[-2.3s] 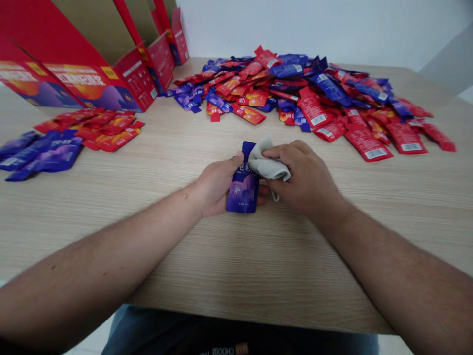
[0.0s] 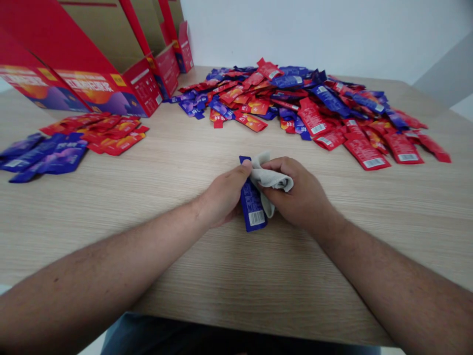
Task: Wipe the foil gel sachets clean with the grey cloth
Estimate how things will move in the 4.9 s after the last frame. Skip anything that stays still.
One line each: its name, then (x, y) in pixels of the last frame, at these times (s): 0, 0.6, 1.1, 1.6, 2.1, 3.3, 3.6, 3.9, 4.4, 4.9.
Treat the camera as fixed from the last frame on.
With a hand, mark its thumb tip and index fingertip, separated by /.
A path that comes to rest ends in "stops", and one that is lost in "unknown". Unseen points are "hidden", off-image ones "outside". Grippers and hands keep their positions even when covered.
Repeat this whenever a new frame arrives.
purple foil gel sachet: (251, 198) (247, 194) (245, 194) (241, 192) (244, 187) (244, 180) (244, 178) (237, 170) (233, 165) (231, 162)
grey cloth: (268, 180) (267, 178) (264, 177) (249, 206) (253, 190) (252, 191) (254, 185) (257, 187) (255, 192) (260, 178)
left hand: (251, 162)/(264, 171) (249, 159)/(267, 176) (244, 153)/(266, 174) (244, 154)/(268, 172) (242, 158)/(260, 167) (238, 155)/(261, 158) (238, 153)/(261, 156) (240, 153)/(255, 154) (231, 145)/(249, 142) (229, 144)/(247, 140)
right hand: (261, 185)/(259, 176) (267, 184)/(261, 172) (264, 195)/(253, 177) (253, 216)/(238, 201) (255, 209)/(243, 194) (252, 211)/(239, 195) (252, 207)/(241, 189) (257, 205)/(246, 189) (256, 204)/(246, 187) (256, 200)/(248, 183)

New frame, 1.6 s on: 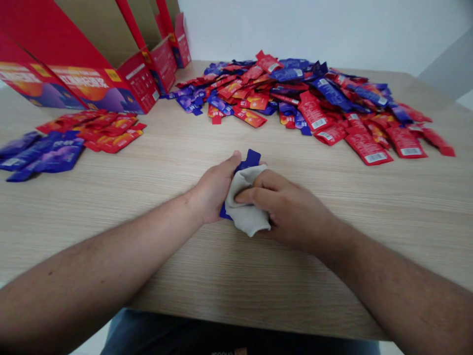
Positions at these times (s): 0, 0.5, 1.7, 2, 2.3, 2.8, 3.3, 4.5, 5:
purple foil gel sachet: (239, 188) (242, 183) (242, 176) (241, 175) (235, 166) (231, 161) (228, 158) (242, 168) (234, 161)
grey cloth: (247, 202) (251, 186) (250, 187) (252, 181) (255, 183) (253, 188) (258, 174) (251, 185) (251, 190)
left hand: (242, 150)/(266, 168) (240, 154)/(258, 163) (235, 150)/(259, 154) (236, 149)/(259, 152) (237, 148)/(252, 150) (228, 140)/(247, 137) (226, 139)/(245, 135) (232, 145)/(257, 145) (219, 138)/(248, 143)
right hand: (251, 213)/(236, 197) (253, 205)/(241, 191) (250, 207)/(237, 192) (250, 204)/(239, 186) (255, 202)/(244, 186) (254, 200)/(244, 184) (254, 196)/(246, 179) (251, 205)/(239, 187) (255, 200)/(245, 184)

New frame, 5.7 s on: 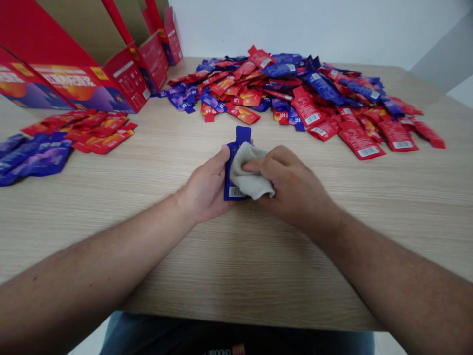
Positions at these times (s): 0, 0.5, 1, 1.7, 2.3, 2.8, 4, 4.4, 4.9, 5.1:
purple foil gel sachet: (239, 169) (242, 180) (241, 180) (232, 206) (231, 204) (227, 190) (232, 165) (242, 183) (242, 195) (239, 193)
grey cloth: (249, 173) (251, 173) (258, 162) (237, 199) (241, 189) (247, 188) (246, 189) (275, 153) (272, 158) (281, 154)
left hand: (230, 148)/(259, 150) (235, 150)/(265, 157) (234, 151)/(260, 158) (226, 146)/(240, 143) (232, 161)/(232, 133) (229, 151)/(230, 128) (229, 144)/(249, 149) (246, 162)/(258, 166) (253, 182)/(264, 178) (249, 185)/(262, 173)
right hand: (251, 192)/(240, 173) (257, 180)/(248, 160) (256, 183)/(246, 163) (247, 213)/(227, 197) (243, 205)/(231, 188) (235, 197)/(236, 187) (249, 203)/(240, 190) (266, 165)/(264, 154) (268, 163)/(263, 153) (274, 155)/(273, 149)

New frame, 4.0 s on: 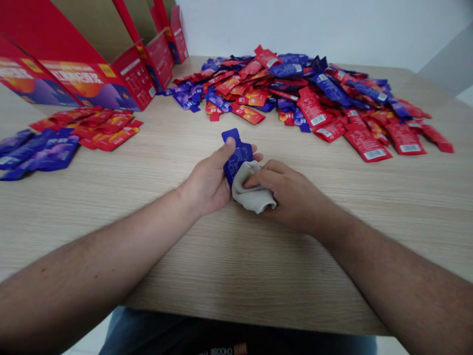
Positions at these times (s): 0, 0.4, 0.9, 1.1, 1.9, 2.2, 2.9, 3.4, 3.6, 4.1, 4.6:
purple foil gel sachet: (238, 165) (248, 182) (247, 195) (244, 192) (126, 160) (49, 146) (50, 153) stops
grey cloth: (251, 189) (281, 154) (277, 158) (286, 155) (279, 166) (280, 169) (277, 170) (281, 162) (279, 161) (274, 161) (272, 159)
left hand: (234, 143)/(254, 148) (251, 162)/(263, 166) (257, 182)/(268, 178) (254, 185)/(266, 173) (147, 179)/(153, 160) (91, 157)/(85, 152) (60, 120)/(31, 99) (217, 159)/(217, 144) (228, 156)/(228, 143) (247, 124)/(250, 113) (259, 133)/(253, 131)
right hand: (253, 203)/(244, 190) (272, 166)/(270, 154) (273, 164)/(268, 153) (278, 155)/(278, 149) (269, 166)/(270, 166) (270, 169)/(274, 163) (271, 168)/(270, 163) (274, 162)/(273, 158) (275, 158)/(274, 157) (271, 158)/(269, 157) (270, 158)/(267, 157)

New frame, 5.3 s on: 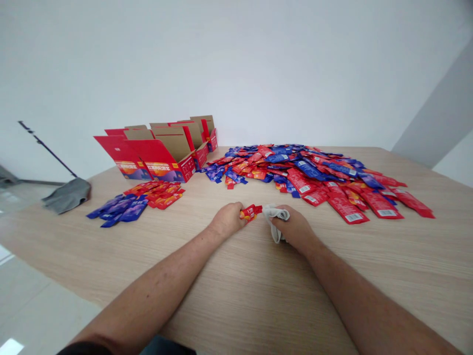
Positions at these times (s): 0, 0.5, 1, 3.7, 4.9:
grey cloth: (275, 219) (279, 220) (281, 223) (260, 235) (265, 224)
red foil gel sachet: (251, 212) (247, 215) (244, 220) hidden (250, 238)
left hand: (245, 220)/(244, 213) (250, 215)/(250, 210) (251, 218)/(259, 211) unknown
right hand: (272, 217)/(271, 216) (274, 219)/(274, 217) (276, 220)/(276, 217) (266, 243)/(255, 228) (267, 235)/(259, 220)

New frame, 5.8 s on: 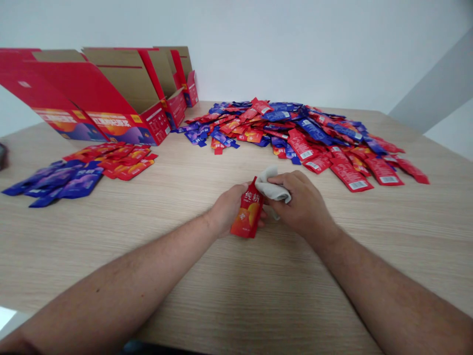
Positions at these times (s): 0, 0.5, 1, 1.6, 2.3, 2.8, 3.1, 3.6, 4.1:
grey cloth: (271, 187) (264, 190) (262, 195) (262, 195) (263, 194) (264, 194) (266, 191) (256, 202) (249, 216)
left hand: (248, 188)/(264, 193) (247, 189)/(263, 193) (248, 188)/(263, 190) (248, 189)/(262, 190) (249, 189)/(262, 189) (249, 189)/(263, 189) (250, 188)/(263, 190) (250, 185)/(258, 188) (246, 181)/(260, 178)
right hand: (269, 200)/(262, 187) (268, 202)/(260, 185) (267, 205)/(258, 188) (265, 206)/(257, 190) (265, 208)/(257, 191) (264, 207)/(257, 191) (268, 203)/(261, 188) (257, 221)/(248, 205) (252, 228)/(243, 215)

